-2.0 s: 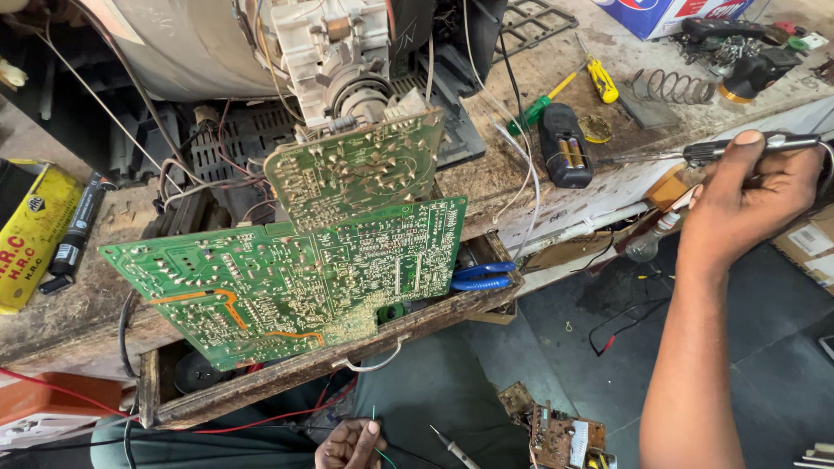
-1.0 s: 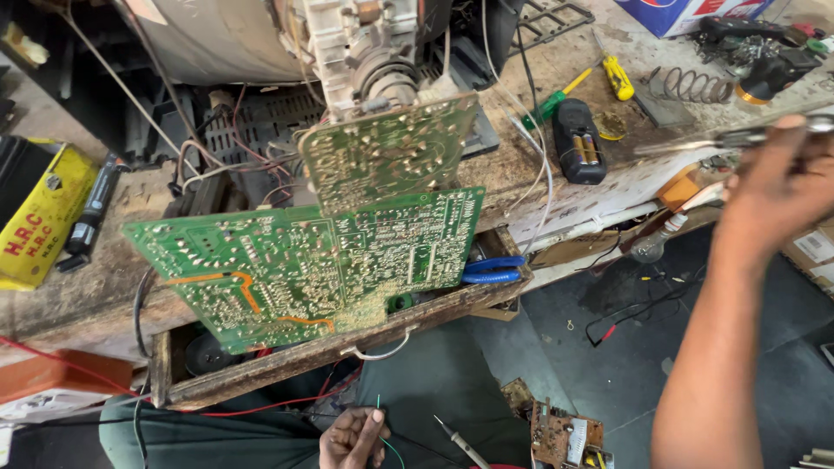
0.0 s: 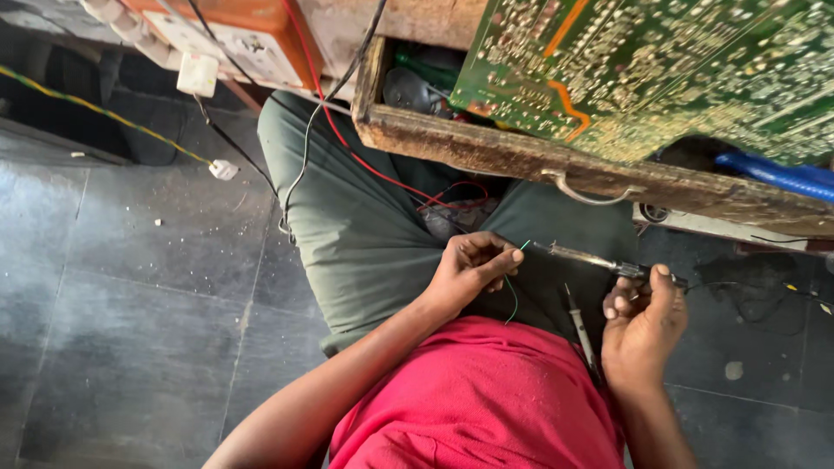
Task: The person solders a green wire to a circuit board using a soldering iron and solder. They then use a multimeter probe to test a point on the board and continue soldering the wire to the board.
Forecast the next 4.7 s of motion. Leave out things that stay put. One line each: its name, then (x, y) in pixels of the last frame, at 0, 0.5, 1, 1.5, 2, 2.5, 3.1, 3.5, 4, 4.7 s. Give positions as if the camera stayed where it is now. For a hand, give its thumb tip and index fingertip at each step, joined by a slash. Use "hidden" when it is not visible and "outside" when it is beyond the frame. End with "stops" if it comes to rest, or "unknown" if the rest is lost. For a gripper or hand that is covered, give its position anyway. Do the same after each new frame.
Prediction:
black-handled soldering iron: (618, 267) (625, 257) (624, 254) (625, 250) (619, 247) stops
short green wire: (519, 253) (527, 248) (529, 245) (530, 243) (530, 241) (526, 239) (528, 237) (528, 237) (527, 233) (524, 230)
left hand: (515, 253)/(515, 260) (522, 253)/(526, 256) (522, 251)/(528, 255) (524, 249)/(529, 252) (526, 248)/(529, 252) (525, 244)/(525, 251) (525, 243)/(526, 248) (524, 244)/(524, 249) (525, 240)/(522, 243) (522, 238)/(518, 238)
right hand: (663, 268)/(649, 282) (667, 257)/(652, 269) (665, 253)/(655, 265) (667, 247)/(654, 262) stops

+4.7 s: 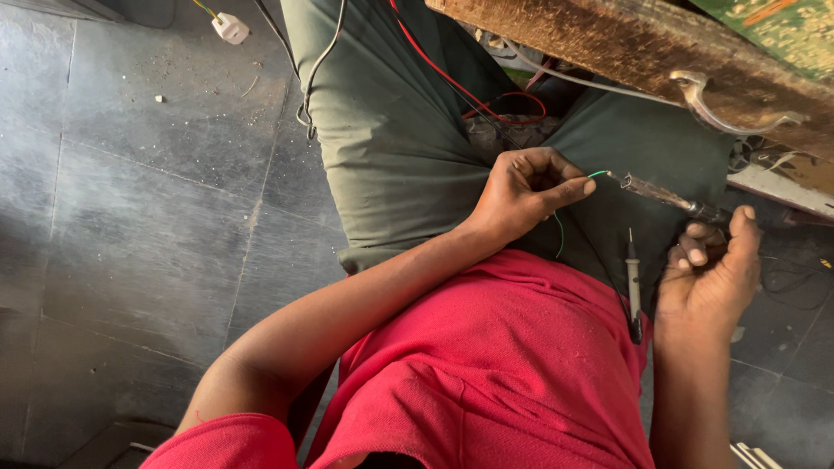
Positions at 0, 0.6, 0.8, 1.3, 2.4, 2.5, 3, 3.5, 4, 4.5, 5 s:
right hand: (752, 214)/(732, 228) (759, 213)/(741, 227) (759, 212)/(741, 227) (760, 213)/(737, 228) (757, 212)/(736, 225) (758, 211)/(736, 224) (758, 209)/(738, 225) (755, 208)/(736, 224) (752, 211)/(728, 224) (741, 217)/(723, 227) (736, 219)/(717, 230)

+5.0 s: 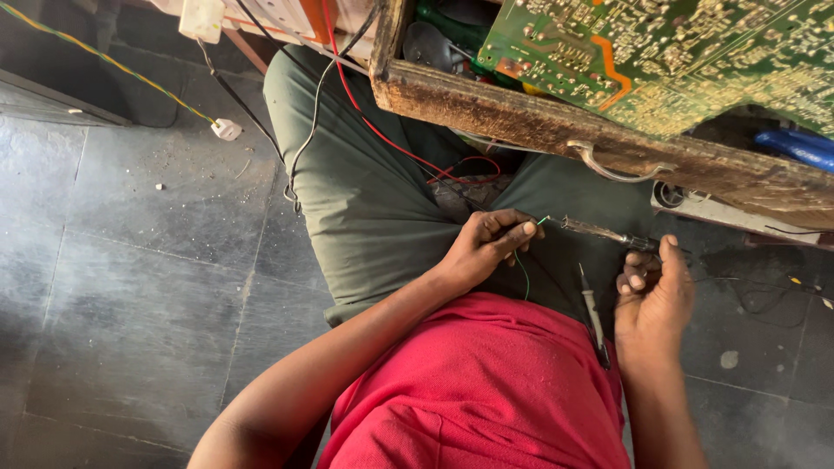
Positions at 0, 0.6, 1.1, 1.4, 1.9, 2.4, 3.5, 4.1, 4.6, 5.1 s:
black-handled soldering iron: (628, 240) (623, 241) (824, 289) outside hidden hidden hidden hidden hidden hidden
short green wire: (538, 224) (537, 228) (528, 219) (506, 211) (528, 231) (536, 226) outside hidden hidden (614, 153)
large green circuit board: (671, 55) (671, 55) (671, 55) (671, 55) (671, 55) (671, 55) (671, 55) outside (686, 38) (733, 58)
left hand: (532, 226)/(540, 236) (530, 230)/(537, 241) (524, 218)/(528, 230) (503, 211)/(506, 217) (522, 229)/(525, 234) (536, 226)/(538, 232) (393, 20)/(418, 38) unknown
right hand: (673, 240)/(660, 252) (668, 242)/(657, 253) outside outside unknown

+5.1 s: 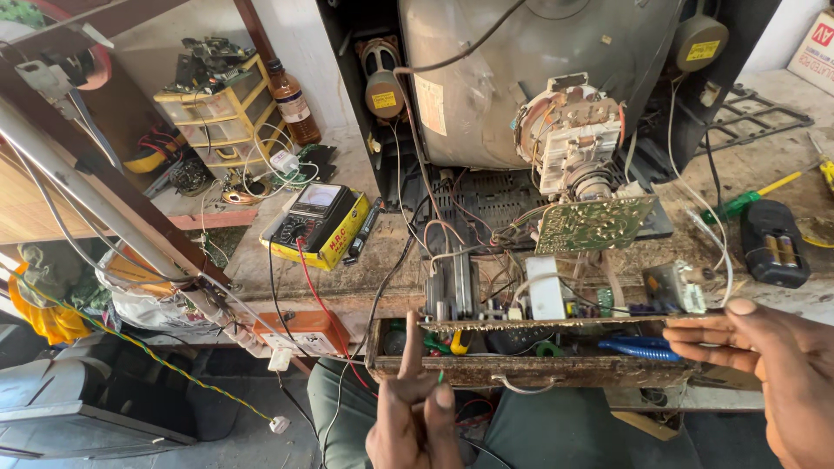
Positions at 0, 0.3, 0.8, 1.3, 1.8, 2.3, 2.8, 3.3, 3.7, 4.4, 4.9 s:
short green wire: (440, 379) (473, 422) (519, 446) (514, 441) (508, 434) (501, 427) (461, 352) hidden hidden hidden hidden
large green circuit board: (560, 313) (574, 320) (596, 319) (569, 332) (581, 348) (575, 326) (530, 318) (509, 291) (522, 298) (529, 307) (515, 311)
left hand: (433, 383)/(428, 395) (463, 410)/(427, 359) (488, 429)/(465, 369) (495, 419)/(466, 361) (492, 415)/(457, 359) (487, 407)/(448, 356) (442, 359)/(437, 357) (444, 253)/(434, 252) (452, 242)/(434, 216) (490, 300)/(488, 279) (501, 285)/(494, 257)
right hand: (740, 299)/(700, 325) (771, 321)/(736, 317) (802, 332)/(769, 322) (779, 329)/(727, 312) (771, 316)/(706, 315) (779, 328)/(705, 338) (745, 326)/(692, 348) (753, 314)/(699, 349) (756, 331)/(699, 340) (728, 348)/(673, 345) (702, 373)/(672, 385)

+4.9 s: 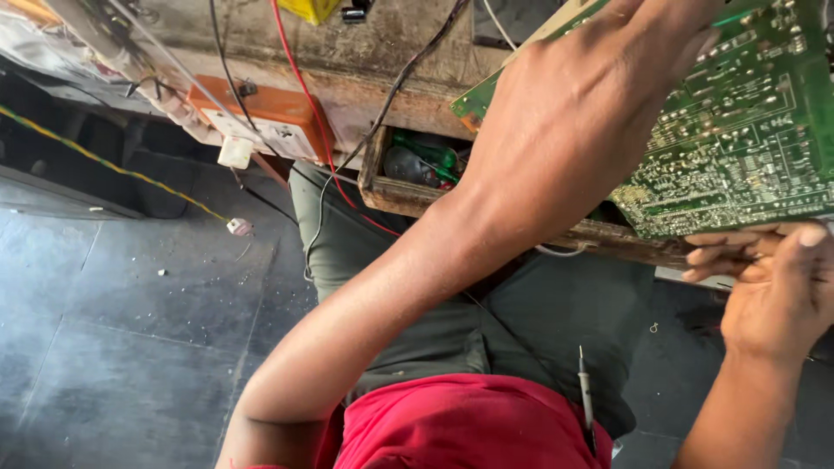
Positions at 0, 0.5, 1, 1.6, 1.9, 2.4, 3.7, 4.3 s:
short green wire: hidden hidden hidden hidden hidden (453, 303) (473, 321) (477, 316)
large green circuit board: (697, 117) (688, 139) (673, 154) (657, 100) stops
grey multimeter probe: (586, 397) (586, 397) (586, 397) (608, 368) (614, 358) (640, 399) (595, 415) (570, 408)
left hand: (652, 71)/outside (663, 79)/(716, 17) (624, 104)/(644, 78) (436, 317)/(431, 311) (447, 307)/(448, 308) (447, 313)/(447, 315) (465, 326)/(463, 328) (469, 325)/(469, 325)
right hand: (810, 244)/(738, 249) (783, 254)/(722, 268) (768, 260)/(714, 268) (560, 346)/(543, 321) (569, 323)/(573, 301) (593, 346)/(600, 328) (555, 341)/(565, 317) (538, 339)/(547, 317)

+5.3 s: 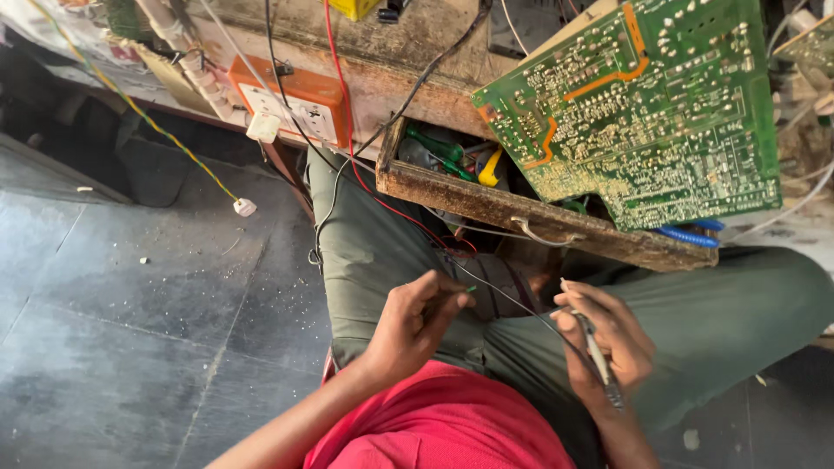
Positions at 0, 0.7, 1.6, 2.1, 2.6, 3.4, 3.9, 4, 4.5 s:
short green wire: (469, 290) (416, 312) (418, 309) (418, 309) (419, 310) (419, 312) (422, 312) (425, 312) (465, 308)
grey multimeter probe: (596, 352) (632, 283) (570, 261) (569, 257) (569, 255) (567, 257) (580, 264) (587, 269) (634, 279)
left hand: (459, 297)/(456, 293) (412, 322)/(404, 318) (411, 319)/(408, 312) (413, 319)/(408, 313) (412, 320)/(409, 313) (411, 322)/(411, 315) (414, 319)/(416, 311) (416, 319)/(419, 311) (451, 310)/(451, 305)
right hand: (559, 310)/(568, 290) (602, 234)/(615, 223) (545, 221)/(556, 214) (546, 217)/(557, 211) (547, 216)/(555, 211) (544, 218)/(556, 212) (554, 225)/(562, 215) (557, 228)/(564, 220) (612, 241)/(625, 228)

